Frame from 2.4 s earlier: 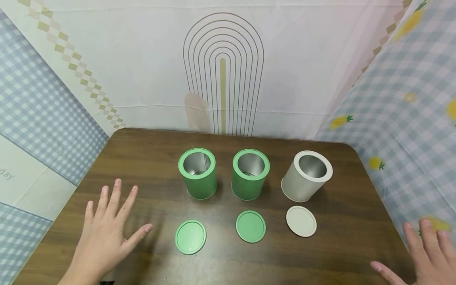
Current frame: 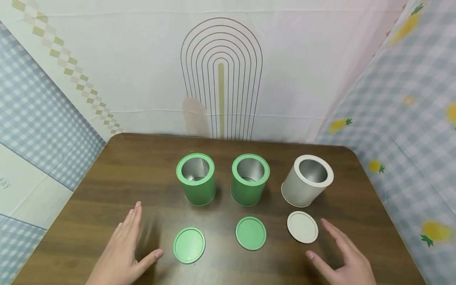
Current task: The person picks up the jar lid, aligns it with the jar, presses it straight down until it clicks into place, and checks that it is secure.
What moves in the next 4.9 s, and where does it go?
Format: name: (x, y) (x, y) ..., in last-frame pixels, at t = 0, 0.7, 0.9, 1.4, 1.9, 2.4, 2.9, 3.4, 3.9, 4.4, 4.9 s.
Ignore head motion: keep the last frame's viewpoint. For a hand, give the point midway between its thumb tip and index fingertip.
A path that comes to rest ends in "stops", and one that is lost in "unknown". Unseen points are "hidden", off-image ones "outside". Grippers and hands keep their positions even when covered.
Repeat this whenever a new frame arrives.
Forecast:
left hand: (154, 228) (159, 232) (162, 234) (168, 238) (172, 237) (176, 240) (179, 242) (183, 244) (186, 244) stops
right hand: (315, 236) (288, 234) (281, 234) (266, 239) (253, 239) (236, 245) (220, 252) (214, 250) (209, 249) (206, 247) (206, 244)

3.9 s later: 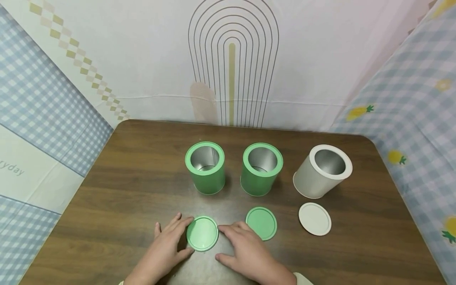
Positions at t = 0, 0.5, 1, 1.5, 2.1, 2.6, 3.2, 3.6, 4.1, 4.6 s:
green round tin lid: (202, 234) (202, 233) (203, 233) (204, 233) (205, 228) (206, 225) (208, 218) (207, 213) (206, 207) (205, 204)
left hand: (196, 234) (198, 232) (198, 234) (198, 235) (200, 232) (202, 229) (202, 223) (202, 217) (200, 212) (198, 209)
right hand: (219, 240) (216, 238) (216, 235) (216, 236) (216, 232) (218, 228) (219, 222) (219, 218) (218, 213) (217, 208)

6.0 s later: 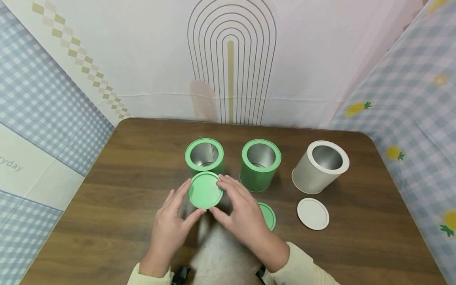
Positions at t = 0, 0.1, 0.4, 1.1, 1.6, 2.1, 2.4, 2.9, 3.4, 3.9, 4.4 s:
green round tin lid: (205, 190) (206, 190) (205, 188) (204, 183) (202, 177) (202, 173) (202, 171) (202, 169) (202, 165) (202, 162) (202, 157)
left hand: (199, 196) (199, 196) (199, 194) (198, 190) (196, 183) (196, 178) (196, 176) (196, 174) (196, 171) (196, 167) (196, 161)
right hand: (216, 196) (216, 196) (216, 194) (215, 190) (213, 183) (213, 177) (213, 175) (213, 172) (212, 168) (212, 165) (211, 159)

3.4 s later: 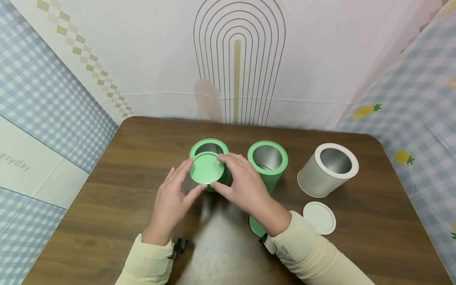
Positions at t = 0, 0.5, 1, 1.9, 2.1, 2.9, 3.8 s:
green round tin lid: (207, 168) (207, 164) (207, 160) stops
left hand: (201, 173) (201, 169) (201, 164) (202, 157) stops
right hand: (217, 171) (217, 168) (217, 162) (217, 156) stops

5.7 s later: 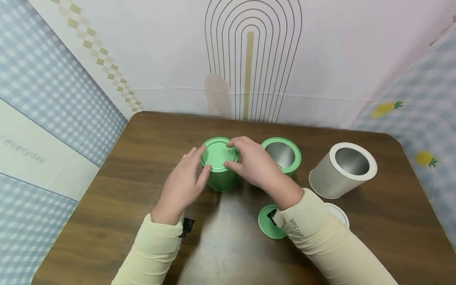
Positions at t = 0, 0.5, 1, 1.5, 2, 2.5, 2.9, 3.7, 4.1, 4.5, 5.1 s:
left hand: (211, 157) (215, 164) (214, 163) (225, 175) (244, 191) (247, 193) (252, 196) (265, 206) (270, 211) (271, 215) (270, 217)
right hand: (228, 155) (229, 161) (231, 166) (235, 175) (250, 186) (253, 194) (256, 199) (265, 207) (268, 211) (269, 215) (272, 220)

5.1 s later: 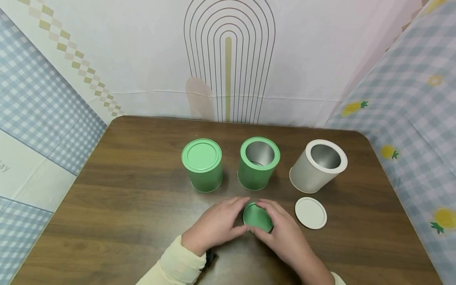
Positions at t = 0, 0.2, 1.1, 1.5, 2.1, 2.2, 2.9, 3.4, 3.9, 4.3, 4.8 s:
green round tin lid: (257, 218) (257, 218) (257, 218) (257, 216) (256, 216) (255, 216) (253, 211) (253, 205) (249, 197) (247, 194) (248, 192)
left hand: (253, 213) (252, 215) (253, 219) (252, 218) (251, 217) (251, 216) (249, 209) (249, 203) (243, 197) (240, 194) (241, 193)
right hand: (255, 216) (256, 218) (260, 222) (263, 219) (263, 218) (262, 218) (260, 213) (261, 208) (257, 201) (256, 197) (258, 195)

